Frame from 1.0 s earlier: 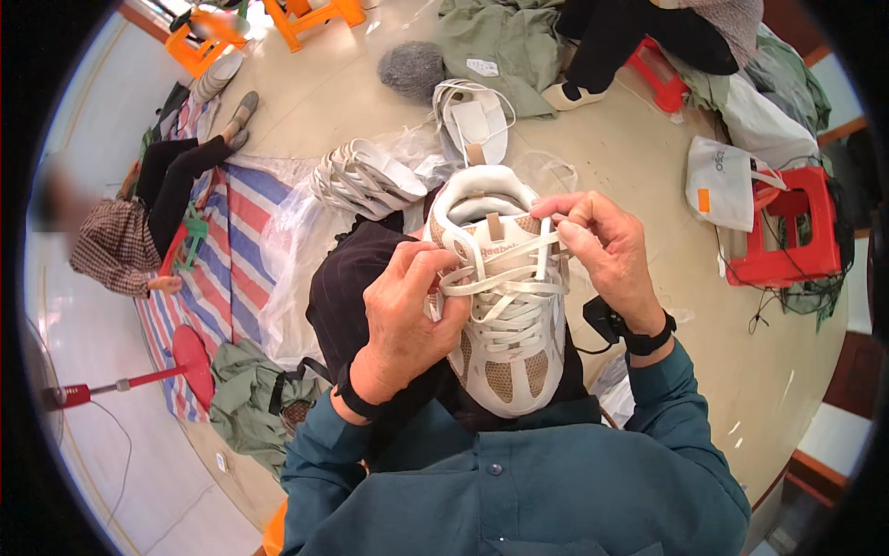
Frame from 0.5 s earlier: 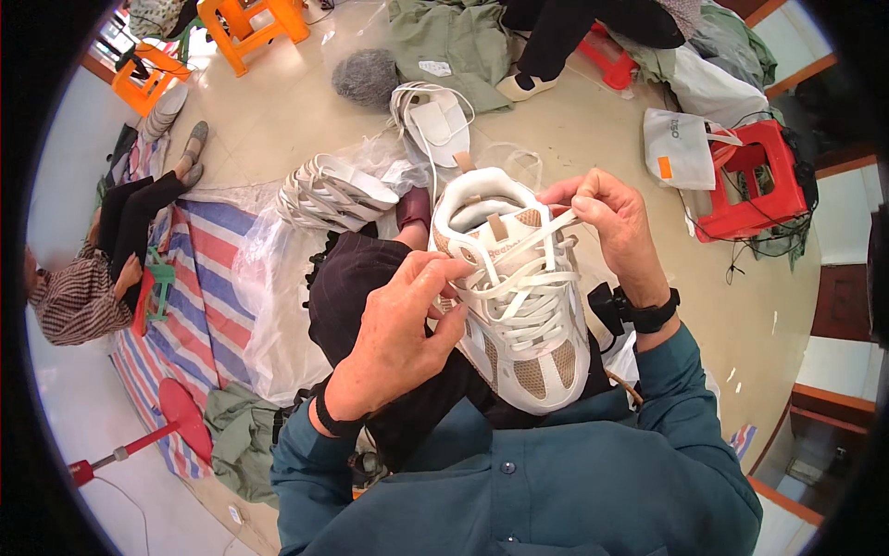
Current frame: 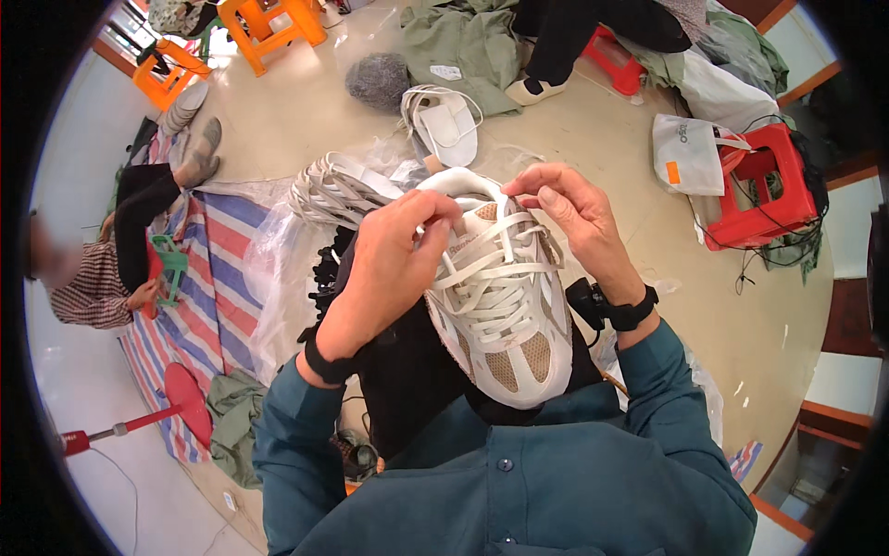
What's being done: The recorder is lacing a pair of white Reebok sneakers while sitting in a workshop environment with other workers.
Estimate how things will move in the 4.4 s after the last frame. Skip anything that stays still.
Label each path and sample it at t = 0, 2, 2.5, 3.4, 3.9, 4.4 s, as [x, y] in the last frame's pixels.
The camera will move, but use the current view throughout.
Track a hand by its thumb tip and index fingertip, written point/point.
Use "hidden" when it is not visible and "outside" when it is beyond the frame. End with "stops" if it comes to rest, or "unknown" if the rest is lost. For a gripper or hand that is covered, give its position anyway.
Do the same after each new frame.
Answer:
white and tan Reebok sneaker: [496, 292] [520, 295] [507, 290] stops
white shoelace: [489, 257] [515, 247] [478, 239] [472, 232] [472, 232] [499, 241]
left hand: [443, 226]/[451, 217] [441, 239]/[433, 230] [320, 304]/[313, 299] [319, 308]/[316, 308] [299, 309]/[299, 306] [427, 237]/[427, 210]
right hand: [543, 188]/[521, 187] [618, 212]/[584, 217] [573, 212]/[549, 225] [544, 216]/[538, 190] [548, 225]/[550, 216] [558, 171]/[540, 156]

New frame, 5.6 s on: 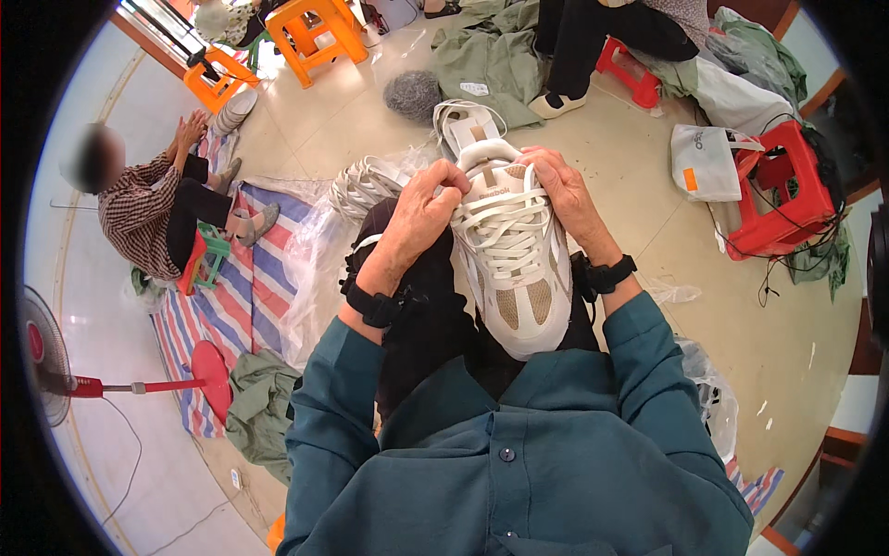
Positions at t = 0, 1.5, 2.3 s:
white and tan Reebok sneaker: [510, 253] [456, 229] [404, 237]
white and tan Reebok sneaker: hidden [539, 264] [511, 251]
white shoelace: [500, 213] [410, 182] [387, 198]
left hand: [452, 192]/[461, 192] [395, 187]/[409, 167] [351, 201]/[388, 182]
right hand: [538, 162]/[517, 168] [558, 226]/[557, 203] [572, 196]/[570, 182]

